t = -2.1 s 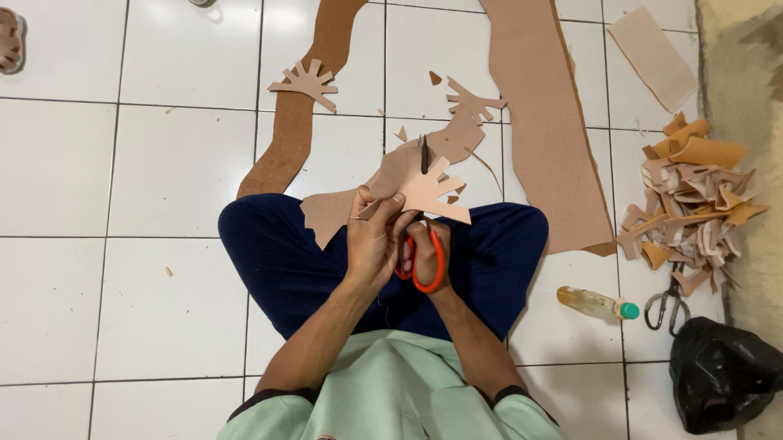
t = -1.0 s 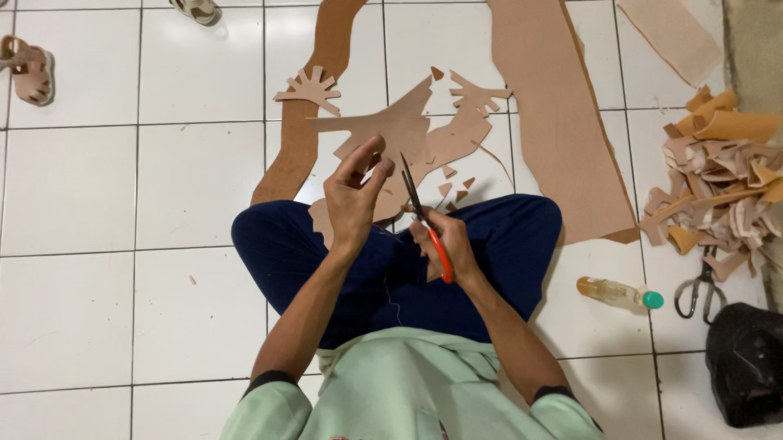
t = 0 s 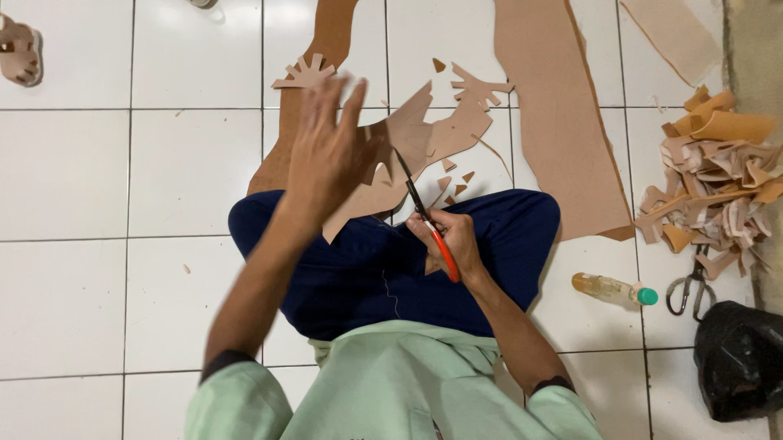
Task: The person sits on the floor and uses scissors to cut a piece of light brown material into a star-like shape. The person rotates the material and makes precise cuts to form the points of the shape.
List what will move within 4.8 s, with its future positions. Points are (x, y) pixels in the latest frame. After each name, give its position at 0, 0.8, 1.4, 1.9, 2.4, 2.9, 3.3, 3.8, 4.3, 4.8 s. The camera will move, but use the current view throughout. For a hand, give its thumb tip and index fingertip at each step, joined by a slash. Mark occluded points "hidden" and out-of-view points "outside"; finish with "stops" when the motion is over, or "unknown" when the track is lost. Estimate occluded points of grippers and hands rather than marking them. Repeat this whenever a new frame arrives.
orange-handled scissors: (427, 220) (426, 223) (429, 216) (434, 219) (434, 214) (427, 215) (445, 201) (432, 193) (418, 209) (423, 212)
light brown star-like cutout: (394, 141) (404, 174) (399, 178) (421, 176) (416, 171) (367, 173) (388, 195) (377, 131) stops
left hand: (378, 135)/(362, 80) (390, 163)/(394, 147) (390, 166)/(381, 164) (403, 179)/(398, 173) (397, 176)/(392, 170) (377, 164)/(376, 157) (396, 201)/(398, 181) (384, 152)/(372, 130) (387, 165)/(371, 134) (395, 167)/(377, 133)
right hand: (410, 221)/(411, 223) (419, 222)/(422, 244) (425, 214)/(424, 237) (431, 200)/(421, 212) (427, 198)/(416, 217) (413, 221)/(407, 217) (421, 204)/(419, 195) (407, 189)/(416, 172) (404, 212)/(397, 200) (405, 215)/(409, 222)

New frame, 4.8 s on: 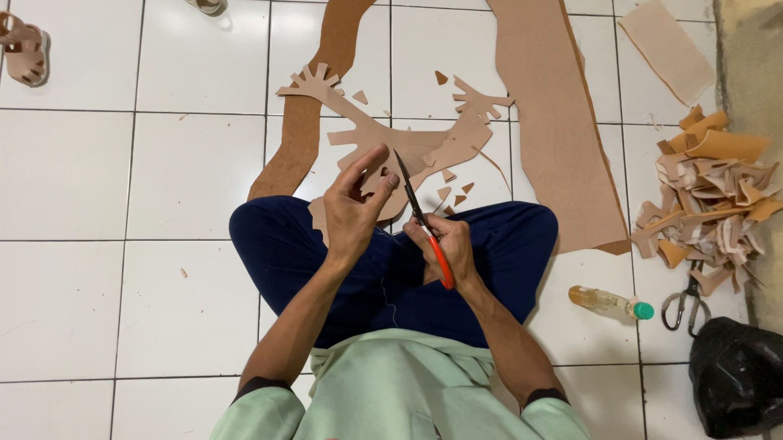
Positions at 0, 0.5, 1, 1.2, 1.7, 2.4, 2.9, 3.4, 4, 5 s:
orange-handled scissors: (423, 222) (426, 227) (423, 229) (422, 226) (427, 229) (434, 236) (442, 229) (454, 198) (418, 227) (418, 228)
light brown star-like cutout: (384, 147) (395, 180) (394, 182) (392, 186) (401, 196) (414, 197) (411, 203) (399, 166) (342, 132) (367, 146)
left hand: (398, 178)/(381, 144) (392, 187)/(342, 133) (386, 191)/(375, 168) (386, 194)/(371, 172) (396, 180)/(394, 162) (397, 192)/(392, 193) (395, 188)/(388, 189) (409, 208)/(400, 181) (369, 167)/(350, 135) (389, 187)/(377, 156)
right hand: (406, 225)/(409, 232) (417, 230)/(402, 224) (420, 232)/(408, 244) (418, 229)/(420, 253) (422, 236)/(420, 254) (428, 219)/(414, 225) (434, 213)/(418, 217) (419, 193)/(424, 181) (406, 230)/(399, 220) (402, 232)/(402, 237)

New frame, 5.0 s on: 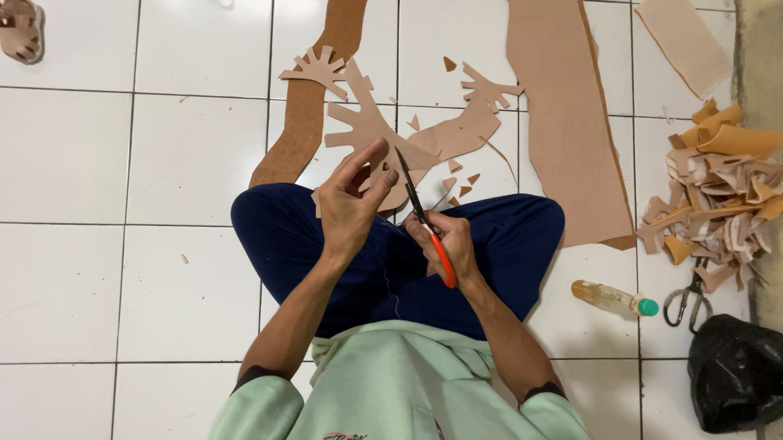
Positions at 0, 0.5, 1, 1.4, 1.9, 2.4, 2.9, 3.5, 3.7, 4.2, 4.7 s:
orange-handled scissors: (423, 220) (427, 221) (429, 222) (430, 221) (434, 232) (434, 235) (431, 222) (427, 211) (428, 210) (428, 207) (441, 206)
light brown star-like cutout: (373, 134) (390, 169) (395, 175) (408, 193) (417, 201) (423, 202) (405, 174) (334, 92) (334, 92) (330, 73) (253, 90)
light brown star-like cutout: (317, 70) (317, 70) (317, 70) (317, 70) (317, 70) (317, 70) (317, 70) (317, 70) (314, 68) (313, 47) (212, 87)
left hand: (395, 177)/(383, 145) (391, 177)/(341, 120) (392, 183)/(371, 140) (394, 199)/(386, 182) (400, 187)/(399, 169) (410, 186)/(401, 157) (389, 159)/(375, 128) (302, 61)/(256, 56) (318, 63)/(272, 48) (296, 36)/(281, 28) (369, 63)/(361, 37)
right hand: (408, 224)/(407, 228) (414, 222)/(405, 227) (424, 223)/(425, 247) (434, 217)/(421, 236) (436, 216)/(419, 233) (427, 221)/(414, 235) (420, 206)/(415, 225) (413, 198)/(407, 214) (414, 198)/(408, 215) (412, 196)/(407, 210) (446, 178)/(415, 193)

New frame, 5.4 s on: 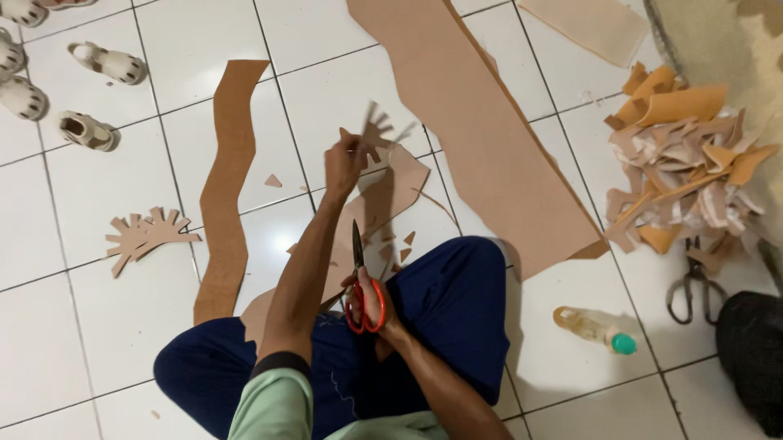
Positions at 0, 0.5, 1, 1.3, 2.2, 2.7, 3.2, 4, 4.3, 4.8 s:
orange-handled scissors: (362, 279) (367, 292) (361, 285) (360, 285) (320, 322) (323, 317) (333, 315) (326, 331) (304, 335) (313, 354)
light brown star-like cutout: (371, 134) (370, 204) (151, 241) (150, 269) stops
wavy light brown strip: (355, 226) (355, 226) (355, 226) (355, 226) (290, 243) (306, 253) (302, 251) (276, 267) (258, 285) (266, 301)
left hand: (374, 129)/(376, 125) (379, 210)/(375, 194) (165, 244)/(162, 237) (308, 279)/(306, 262) (248, 271)/(232, 245) (276, 280)/(259, 256) (284, 282)/(269, 254) (231, 295)/(237, 277) (240, 318)/(243, 300) (246, 347)/(243, 323)
right hand: (356, 248)/(330, 274) (354, 257)/(334, 271) (344, 251)/(327, 271) (345, 253)/(330, 274) (300, 318)/(289, 317) (302, 314)/(296, 312) (312, 319)/(324, 331) (313, 339)/(302, 338) (288, 336)/(275, 348) (301, 356)/(299, 373)

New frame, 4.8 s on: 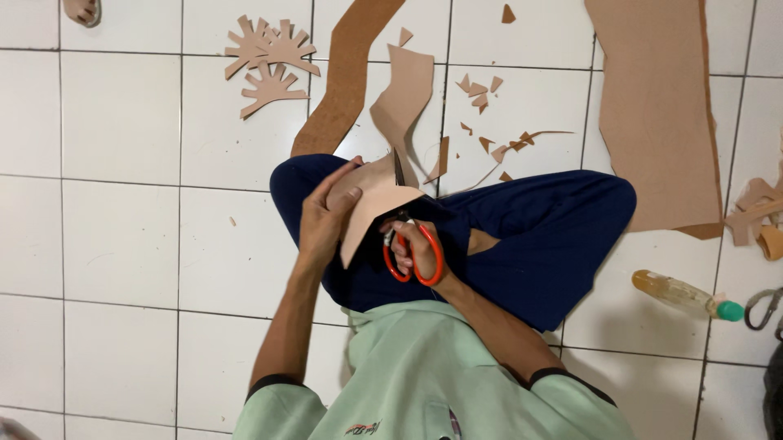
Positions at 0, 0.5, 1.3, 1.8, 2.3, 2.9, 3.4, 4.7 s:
orange-handled scissors: (406, 224) (394, 239) (427, 233) (450, 207) (477, 183) (473, 197) (477, 201) (470, 266)
wavy light brown strip: (391, 153) (353, 182) (415, 149) stops
broad curved light brown piece: hidden hidden (374, 220) (395, 221) (414, 191) (375, 145) (397, 144) (359, 160)
left hand: (357, 189)/(357, 167) (306, 201)/(310, 188) (366, 200)/(359, 191) (379, 201)/(369, 196) (400, 216)/(407, 220) (394, 174)/(403, 169) (417, 171)/(419, 162) (389, 215)/(391, 199)
right hand: (397, 221)/(387, 236) (383, 246)/(381, 251) (419, 241)/(428, 256) (428, 218)/(415, 204) (477, 175)/(447, 167) (433, 190)/(446, 164) (440, 183)/(443, 168) (457, 278)/(441, 245)

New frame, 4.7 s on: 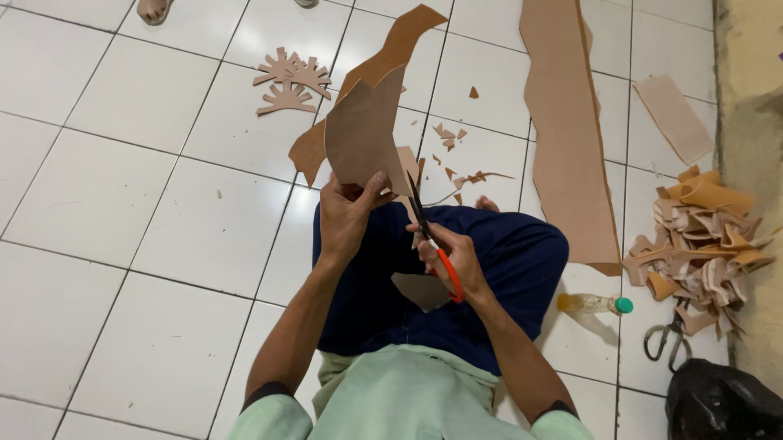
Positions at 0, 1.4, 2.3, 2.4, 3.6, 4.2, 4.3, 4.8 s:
orange-handled scissors: (431, 242) (437, 247) (442, 253) (440, 253) (448, 269) (451, 284) (450, 284) (438, 247)
broad curved light brown piece: (366, 132) (387, 147) (404, 174) (401, 184) (422, 225) (434, 237) (433, 238) (372, 158)
left hand: (379, 175)/(380, 172) (400, 183)/(399, 186) (407, 196)/(400, 181) (401, 190)/(393, 174) (422, 212)/(421, 189) (435, 225)/(434, 200) (432, 223)/(424, 193) (395, 184)/(388, 178)
right hand: (420, 243)/(409, 228) (424, 245)/(424, 253) (426, 249)/(421, 258) (427, 253)/(420, 255) (436, 253)/(430, 261) (437, 259)/(428, 266) (438, 253)/(428, 262) (433, 245)/(419, 244)

